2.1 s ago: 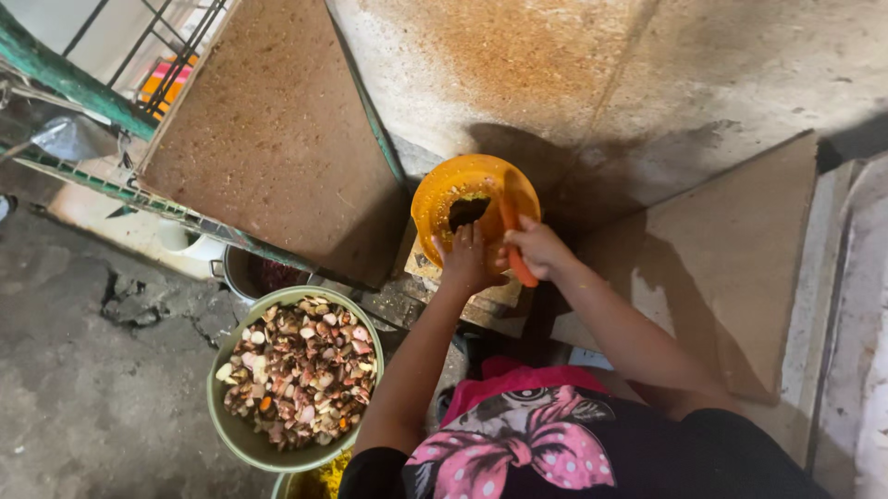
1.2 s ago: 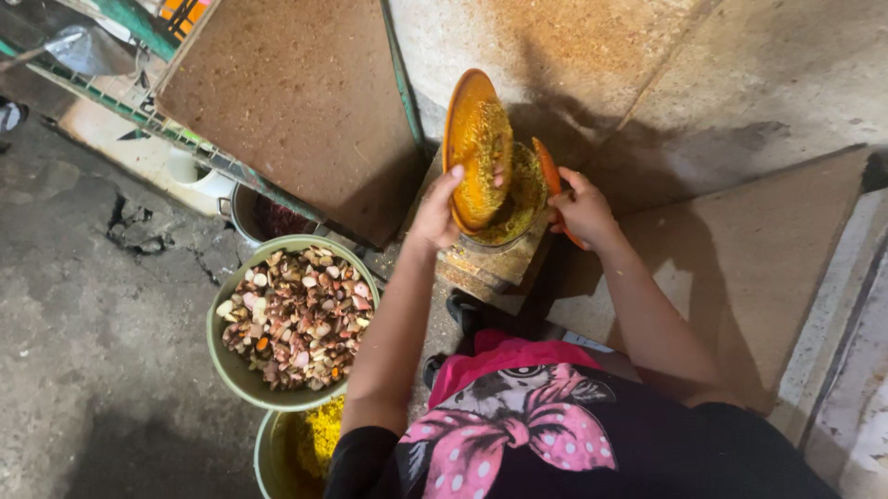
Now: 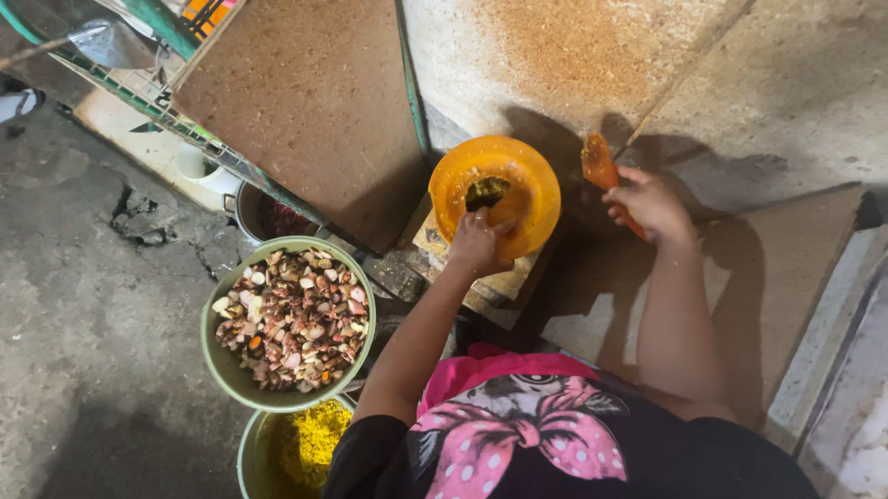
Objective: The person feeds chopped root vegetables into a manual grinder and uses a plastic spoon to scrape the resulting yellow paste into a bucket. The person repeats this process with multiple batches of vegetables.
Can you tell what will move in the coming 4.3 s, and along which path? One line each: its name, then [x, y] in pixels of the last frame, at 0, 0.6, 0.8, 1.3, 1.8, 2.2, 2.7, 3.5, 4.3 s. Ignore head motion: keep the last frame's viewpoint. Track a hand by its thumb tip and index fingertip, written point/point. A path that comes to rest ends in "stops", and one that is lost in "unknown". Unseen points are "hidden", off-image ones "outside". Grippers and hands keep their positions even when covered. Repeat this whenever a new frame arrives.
orange plastic lid with center hole: [494, 195] [453, 157] [462, 160] [460, 147] [450, 159] [459, 150] [482, 165] [507, 180] [497, 121]
orange plastic spoon: [608, 177] [539, 194] [520, 185] [501, 217] [499, 186] [494, 208] [558, 169] [568, 169] [537, 170]
left hand: [511, 266]/[514, 219] [468, 216]/[461, 185] [475, 224]/[468, 191] [477, 208]/[469, 175] [468, 223]/[460, 189] [477, 213]/[468, 179] [511, 232]/[505, 187] [519, 250]/[525, 206] [509, 190]/[512, 149]
right hand: [611, 194]/[612, 170] [565, 216]/[552, 192] [533, 191]/[531, 185] [510, 225]/[517, 231] [500, 190]/[507, 195] [502, 217]/[498, 204] [556, 186]/[566, 155] [565, 199]/[582, 167] [542, 187]/[541, 167]

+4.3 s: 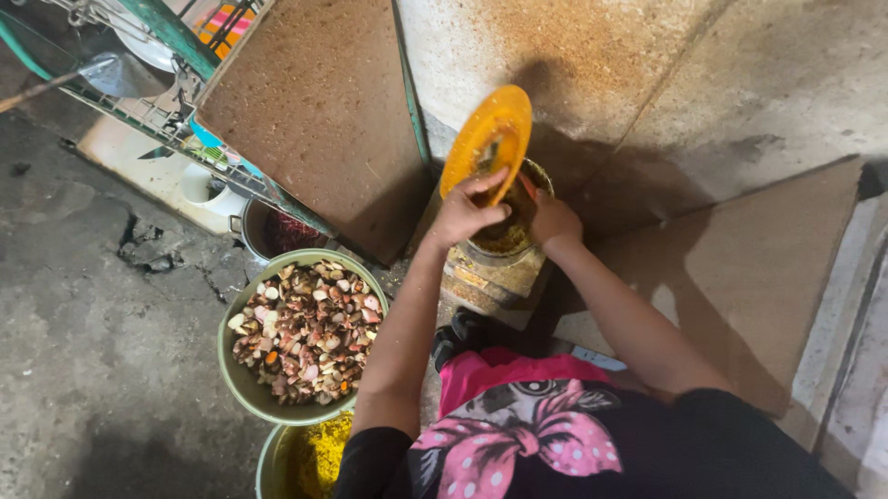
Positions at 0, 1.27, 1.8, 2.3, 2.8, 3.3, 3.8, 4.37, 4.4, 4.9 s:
orange plastic lid with center hole: [487, 146] [502, 200] [499, 197] [499, 198] [471, 164] [466, 166] [467, 164] [470, 165] [470, 165] [455, 174]
orange plastic spoon: [530, 189] [576, 183] [573, 189] [577, 193] [551, 183] [527, 207] [505, 228] [516, 200] [519, 199] [509, 188]
left hand: [505, 212]/[504, 171] [519, 269]/[523, 225] [518, 266]/[521, 223] [518, 266]/[521, 223] [500, 220]/[495, 181] [495, 222]/[490, 185] [499, 217]/[492, 179] [498, 220]/[494, 183] [499, 221]/[495, 183] [489, 225]/[485, 188]
right hand: [537, 205]/[534, 185] [586, 204]/[594, 185] [584, 212]/[590, 194] [586, 212]/[591, 197] [569, 196]/[570, 179] [535, 224]/[539, 224] [501, 238]/[499, 239] [521, 211]/[522, 192] [524, 209]/[524, 192] [512, 197]/[507, 178]

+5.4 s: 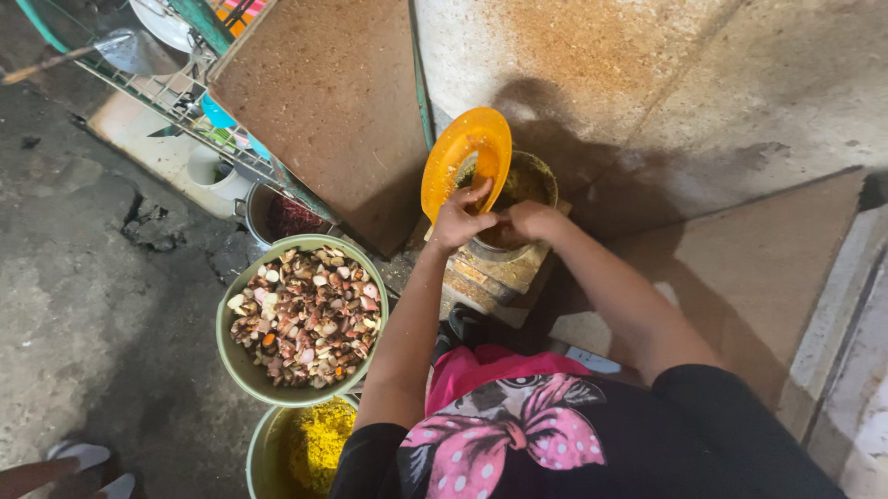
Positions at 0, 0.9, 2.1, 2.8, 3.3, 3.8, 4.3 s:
orange plastic lid with center hole: [466, 166] [457, 159] [464, 166] [469, 183] [477, 185] [469, 190] [509, 194]
orange plastic spoon: [502, 218] [499, 219] [507, 219] hidden hidden hidden [590, 169]
left hand: [498, 218]/[495, 179] [489, 204]/[483, 172] [494, 212]/[489, 178] [504, 227]/[496, 193] [531, 224]/[504, 192] [520, 223]/[494, 190] [534, 257]/[533, 217]
right hand: [500, 233]/[491, 223] [517, 236]/[515, 235] [506, 225]/[511, 226] [550, 206]/[550, 176] [562, 195]/[566, 189] [489, 197]/[489, 191] [592, 190]/[606, 181]

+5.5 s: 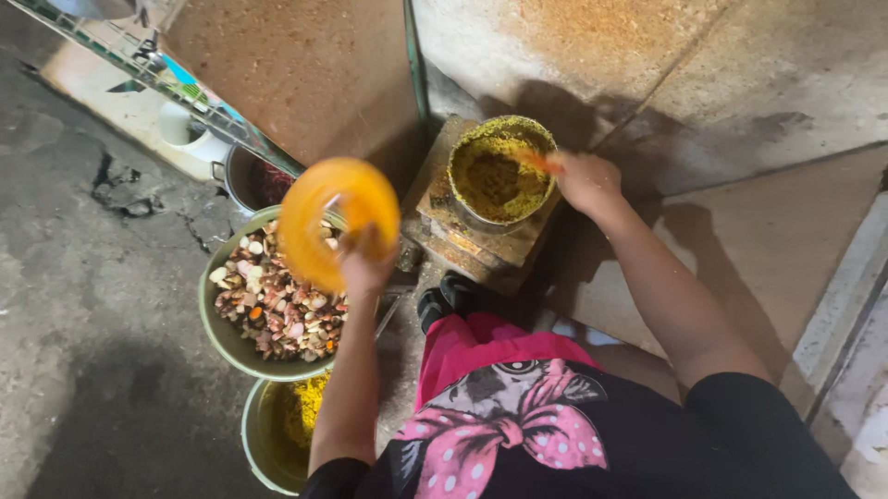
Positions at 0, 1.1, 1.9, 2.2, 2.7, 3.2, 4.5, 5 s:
orange plastic lid with center hole: [339, 223] [305, 307] stops
orange plastic spoon: [538, 162] [668, 249] [540, 230] [520, 233] [495, 237] [495, 221] [287, 349] [365, 263]
left hand: [400, 244]/[370, 220] [422, 278]/[456, 275] [429, 276]/[460, 271] [425, 259]/[425, 247] [454, 213]/[455, 192] [431, 212]/[436, 189] [307, 498]/[323, 455] [306, 401]/[316, 362]
right hand: [561, 176]/[553, 156] [663, 266]/[659, 267] [560, 253]/[562, 246] [514, 236]/[519, 241] [488, 238]/[484, 230] [503, 230]/[498, 232] [324, 345]/[290, 329] [383, 267]/[381, 269]

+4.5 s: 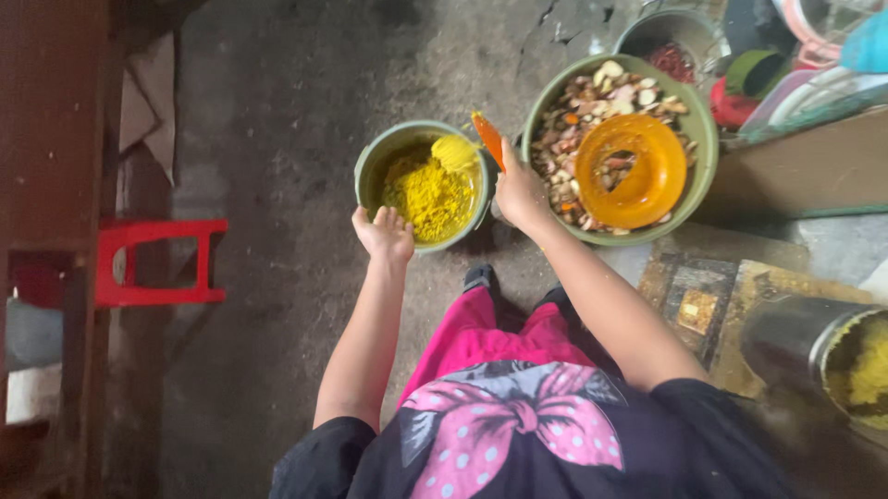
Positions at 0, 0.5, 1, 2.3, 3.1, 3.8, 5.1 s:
orange plastic spoon: [490, 141] [600, 194] [775, 342] [778, 325] [756, 299] [471, 140] [789, 349]
left hand: [358, 204]/[386, 203] [439, 174]/[477, 171] [557, 166]/[581, 185] [595, 190]/[615, 213] [690, 240]/[718, 254] [367, 206]/[392, 196] [688, 284]/[689, 300]
right hand: [503, 177]/[509, 138] [601, 214]/[594, 211] [800, 341]/[794, 333] [789, 318]/[779, 314] [757, 309]/[751, 304] [475, 178]/[485, 135] [791, 361]/[801, 345]

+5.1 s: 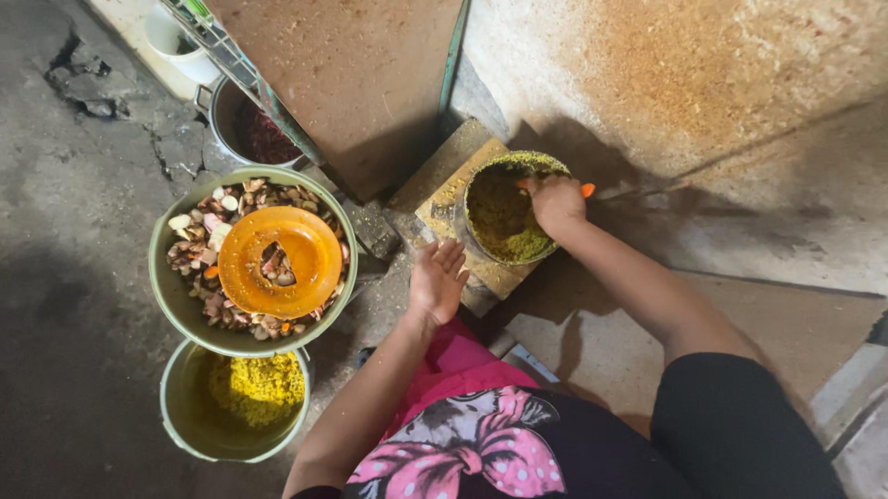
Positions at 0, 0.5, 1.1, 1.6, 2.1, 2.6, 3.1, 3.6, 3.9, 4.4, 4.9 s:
orange plastic spoon: [534, 186] [592, 196] [565, 186] [528, 221] [525, 206] [542, 197] [454, 206] [194, 325] [166, 354] [352, 247] [539, 183]
left hand: [431, 245]/[455, 240] [456, 240]/[477, 237] [460, 243]/[483, 244] [457, 241]/[480, 242] [438, 235]/[452, 226] [436, 218]/[455, 205] [393, 222]/[421, 204] [215, 431]/[224, 412] outside/[216, 491] [201, 416]/[212, 380] [352, 246]/[374, 225]
right hand: [543, 192]/[536, 175] [558, 217]/[556, 217] [529, 215]/[535, 220] [546, 222]/[546, 224] [547, 202]/[541, 201] [562, 192]/[559, 190] [478, 187]/[475, 190] [215, 312]/[215, 298] [200, 348]/[180, 338] [375, 254]/[368, 259] [560, 192]/[553, 183]

